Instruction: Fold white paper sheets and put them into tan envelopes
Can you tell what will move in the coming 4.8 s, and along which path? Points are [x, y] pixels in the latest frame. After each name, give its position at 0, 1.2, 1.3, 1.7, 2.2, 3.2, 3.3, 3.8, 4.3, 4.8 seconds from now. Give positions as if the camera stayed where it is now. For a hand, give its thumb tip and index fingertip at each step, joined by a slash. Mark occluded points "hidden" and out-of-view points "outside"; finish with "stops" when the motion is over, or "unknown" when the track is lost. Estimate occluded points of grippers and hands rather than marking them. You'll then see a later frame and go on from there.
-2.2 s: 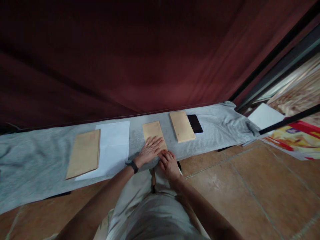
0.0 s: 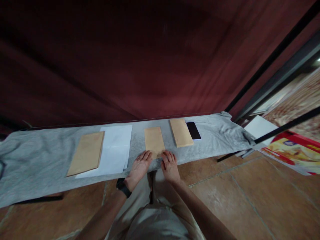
left hand: [149, 160]/[153, 155] [162, 136]/[162, 130] [162, 138]/[163, 131] [162, 148]/[164, 140] [160, 165]/[159, 152] [153, 163]/[154, 157] [152, 161]/[154, 156] [149, 157]/[148, 149] [153, 157]/[151, 155] [154, 158]/[152, 157]
right hand: [163, 163]/[160, 155] [159, 165]/[156, 155] [159, 165]/[156, 155] [159, 165]/[157, 156] [159, 165]/[157, 156] [165, 155]/[164, 152] [164, 153]/[164, 151] [164, 151]/[166, 151] [166, 153]/[167, 152] unknown

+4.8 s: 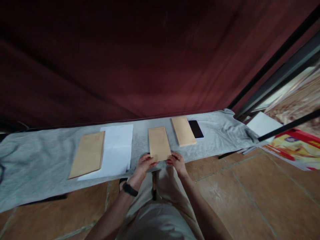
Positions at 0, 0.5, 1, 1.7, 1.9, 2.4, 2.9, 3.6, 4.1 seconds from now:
tan envelope: [159, 143] [160, 141] [161, 141] [159, 142] [158, 142] [158, 142] [160, 141] [167, 145] [184, 126]
left hand: [157, 158]/[155, 157] [159, 158]/[157, 156] [162, 153]/[159, 148] [158, 158]/[153, 149] [158, 158]/[153, 149] [158, 157]/[153, 149] [162, 155]/[157, 147] [168, 159]/[164, 151] [184, 141]/[179, 134]

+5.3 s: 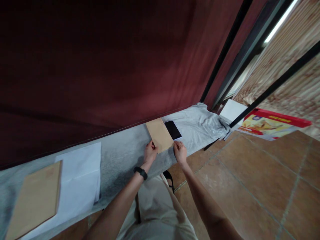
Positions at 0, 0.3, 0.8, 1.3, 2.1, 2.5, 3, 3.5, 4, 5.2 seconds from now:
white paper sheet: [75, 183] [75, 183] [75, 183] [75, 183] [75, 183] [75, 183] [75, 183] [75, 183] [72, 185] [102, 172]
left hand: [157, 148]/[156, 142] [156, 147]/[154, 139] [163, 134]/[160, 127] [164, 134]/[160, 127] [164, 135]/[161, 128] [160, 148]/[156, 139] [124, 182]/[121, 170] [99, 196]/[92, 189] [89, 197]/[92, 188] [113, 192]/[118, 176]
right hand: [175, 143]/[172, 143] [176, 143]/[173, 143] [175, 143]/[172, 143] [175, 144]/[172, 143] [175, 144]/[172, 144] [176, 144]/[173, 144] [177, 147]/[175, 144] [151, 167]/[146, 162] stops

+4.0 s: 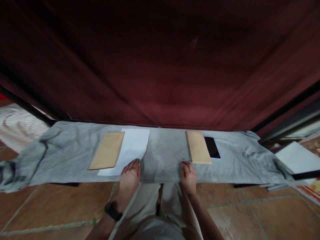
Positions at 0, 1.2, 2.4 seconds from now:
white paper sheet: [129, 151] [149, 153] [156, 161]
left hand: [137, 167]/[139, 161] [153, 172]/[159, 163] [139, 171]/[137, 164]
right hand: [184, 169]/[181, 164] [184, 169]/[181, 164] [169, 170]/[169, 176]

